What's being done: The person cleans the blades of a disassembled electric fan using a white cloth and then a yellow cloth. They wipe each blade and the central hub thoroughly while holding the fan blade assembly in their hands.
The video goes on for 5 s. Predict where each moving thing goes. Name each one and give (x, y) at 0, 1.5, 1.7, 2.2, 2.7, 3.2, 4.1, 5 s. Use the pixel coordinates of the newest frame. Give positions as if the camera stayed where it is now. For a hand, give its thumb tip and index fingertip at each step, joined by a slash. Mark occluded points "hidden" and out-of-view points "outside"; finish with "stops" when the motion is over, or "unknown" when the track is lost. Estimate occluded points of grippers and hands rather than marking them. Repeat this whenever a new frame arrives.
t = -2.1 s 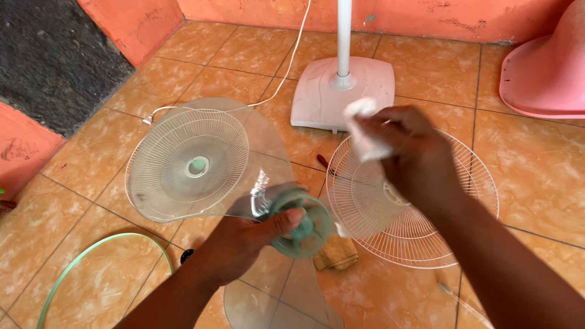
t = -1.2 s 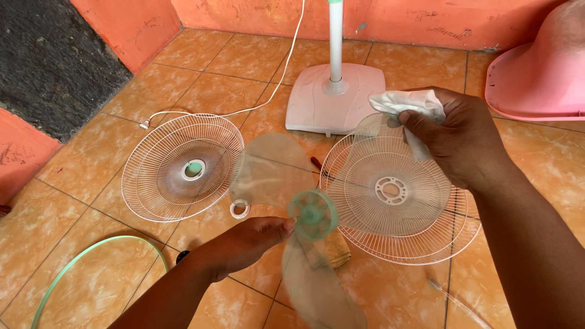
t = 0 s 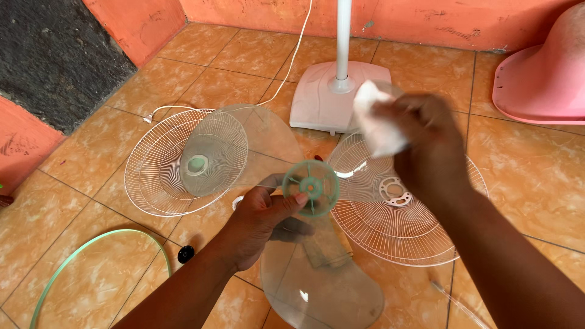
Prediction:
translucent green fan blade assembly: (311, 188) (288, 175) (294, 172) (293, 182) (325, 211) (327, 196) (300, 185) (303, 190)
white cloth: (377, 119) (336, 156) (386, 112) (437, 97) (492, 88) (432, 100) (428, 92) (352, 120)
left hand: (298, 197)/(301, 187) (280, 186)/(288, 177) (284, 185)/(294, 178) (278, 187)/(294, 194) (290, 195)/(341, 223) (294, 211)/(304, 228) (288, 185)/(305, 179) (293, 187)/(310, 188)
right hand: (384, 139)/(367, 119) (347, 177)/(332, 143) (377, 141)/(376, 103) (434, 103)/(432, 100) (497, 85)/(468, 91) (426, 100)/(425, 108) (430, 91)/(428, 84) (370, 136)/(350, 118)

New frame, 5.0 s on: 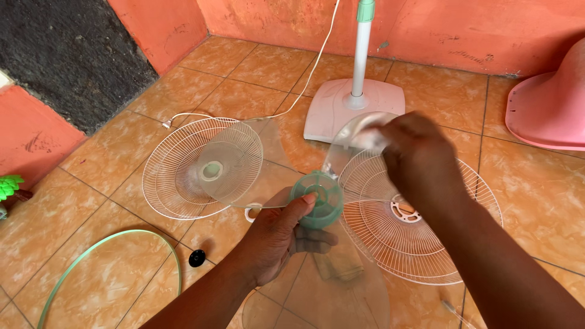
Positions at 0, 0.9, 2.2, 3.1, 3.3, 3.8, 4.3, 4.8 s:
translucent green fan blade assembly: (316, 199) (306, 194) (303, 203) (316, 211) (307, 204) (316, 211) (313, 205) (317, 203)
white cloth: (367, 133) (335, 172) (339, 167) (383, 131) (400, 143) (376, 134) (403, 122) (360, 165)
left hand: (308, 196)/(323, 197) (294, 194)/(314, 199) (294, 201)/(308, 200) (312, 214)/(318, 205) (302, 208)/(307, 198) (312, 213)/(318, 207) (309, 209)/(315, 201) (311, 204)/(320, 197)
right hand: (384, 150)/(365, 132) (341, 195)/(343, 178) (349, 189)/(339, 161) (373, 162)/(372, 124) (395, 161)/(398, 139) (372, 161)/(365, 128) (397, 141)/(392, 110) (368, 192)/(352, 166)

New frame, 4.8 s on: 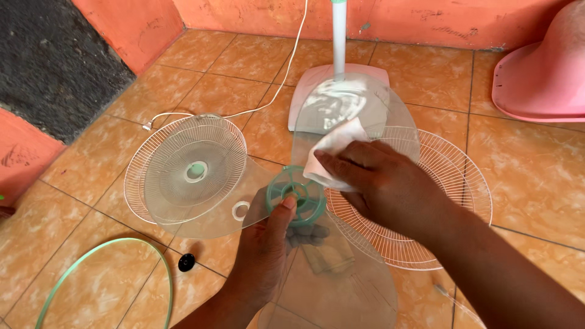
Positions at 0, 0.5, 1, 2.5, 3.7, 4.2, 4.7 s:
translucent green fan blade assembly: (295, 196) (313, 198) (327, 180) (310, 221) (198, 212) (160, 220) (138, 214)
white cloth: (335, 154) (358, 129) (439, 87) (368, 150) (192, 175) (170, 182) (172, 155)
left hand: (288, 198)/(299, 190) (306, 204)/(322, 196) (324, 185)/(332, 174) (306, 223)/(314, 199) (193, 224)/(198, 194) (148, 234)/(160, 200) (128, 226)/(137, 195)
right hand: (346, 181)/(326, 155) (366, 150)/(353, 108) (430, 111)/(428, 83) (380, 160)/(363, 156) (204, 189)/(182, 179) (182, 192)/(164, 177) (183, 165)/(163, 151)

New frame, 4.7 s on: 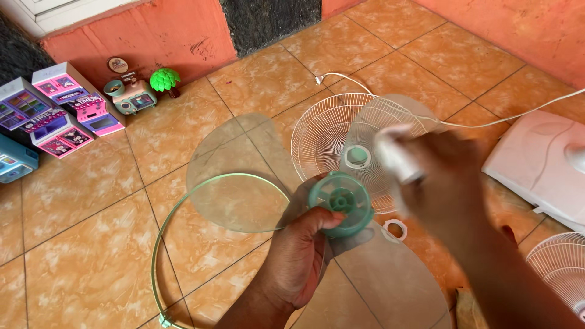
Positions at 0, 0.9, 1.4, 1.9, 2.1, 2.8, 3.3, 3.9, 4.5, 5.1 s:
translucent green fan blade assembly: (340, 205) (371, 201) (389, 215) (386, 217) (378, 213) (369, 212) (354, 196) (368, 201) (364, 202) (360, 199)
white cloth: (397, 154) (490, 135) (410, 152) (440, 137) (393, 177) (462, 146) (447, 169) (402, 158) (383, 181) (387, 217)
left hand: (333, 217)/(339, 177) (366, 209)/(372, 179) (387, 231)/(383, 190) (384, 234)/(379, 187) (381, 229)/(380, 185) (370, 228)/(364, 182) (355, 211)/(348, 167) (370, 223)/(360, 171) (386, 235)/(363, 167) (391, 232)/(360, 173)
right hand: (397, 170)/(392, 145) (485, 137)/(492, 129) (418, 167)/(410, 138) (447, 154)/(438, 129) (405, 186)/(390, 167) (474, 140)/(467, 133) (447, 164)/(439, 149) (405, 182)/(400, 151) (399, 206)/(377, 170) (403, 226)/(376, 201)

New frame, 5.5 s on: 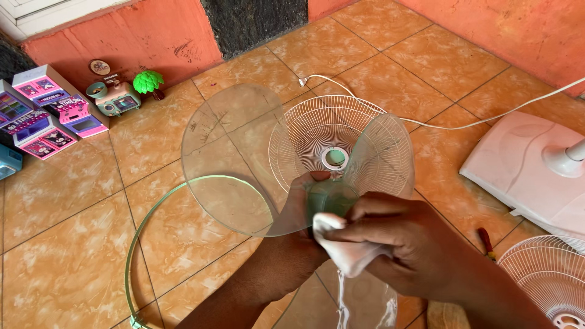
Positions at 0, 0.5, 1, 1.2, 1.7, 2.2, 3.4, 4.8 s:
translucent green fan blade assembly: (329, 206) (327, 205) (317, 204) (320, 203) (329, 204) (348, 207) (339, 207) (345, 221)
white cloth: (346, 245) (336, 240) (348, 249) (354, 213) (366, 190) (388, 179) (379, 250) (376, 226)
left hand: (354, 241)/(328, 177) (361, 245)/(333, 182) (342, 232)/(321, 199) (331, 225)/(317, 200) (340, 236)/(329, 170) (363, 250)/(342, 175) (335, 209)/(345, 186) (315, 194)/(353, 193)
right hand: (363, 253)/(330, 229) (335, 259)/(326, 227) (330, 236)/(330, 220) (342, 205)/(348, 194) (376, 189)/(356, 170) (383, 177)/(380, 160) (383, 257)/(369, 239) (373, 233)/(366, 219)

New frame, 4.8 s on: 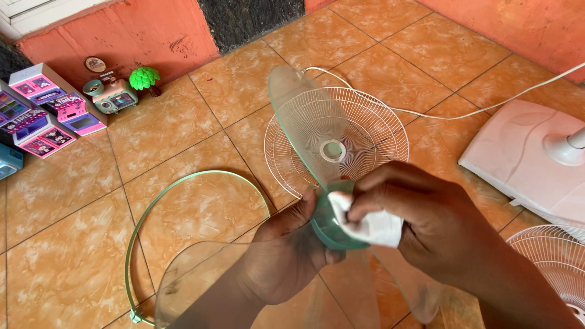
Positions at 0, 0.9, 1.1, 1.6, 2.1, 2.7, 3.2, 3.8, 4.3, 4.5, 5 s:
translucent green fan blade assembly: (336, 217) (333, 209) (327, 205) (336, 210) (306, 204) (321, 184) (322, 187) (323, 208) (360, 248) (370, 259) (380, 281)
white cloth: (367, 221) (384, 182) (379, 186) (373, 200) (321, 185) (264, 255) (278, 243) (363, 170) (363, 171) (390, 146) (431, 114)
left hand: (306, 190)/(345, 188) (296, 182)/(337, 185) (289, 178)/(332, 182) (297, 188)/(339, 179) (277, 173)/(323, 171) (278, 169)/(323, 177) (287, 178)/(325, 181) (291, 195)/(322, 190) (337, 216)/(368, 232) (342, 224)/(379, 222) (359, 246)/(389, 246)
right hand: (365, 228)/(358, 214) (391, 189)/(399, 148) (395, 186)/(414, 145) (362, 187)/(359, 168) (332, 229)/(324, 211) (283, 287)/(271, 263) (310, 299)/(304, 291) (375, 181)/(361, 180) (376, 165)/(372, 156) (385, 163)/(386, 153) (415, 127)/(421, 117)

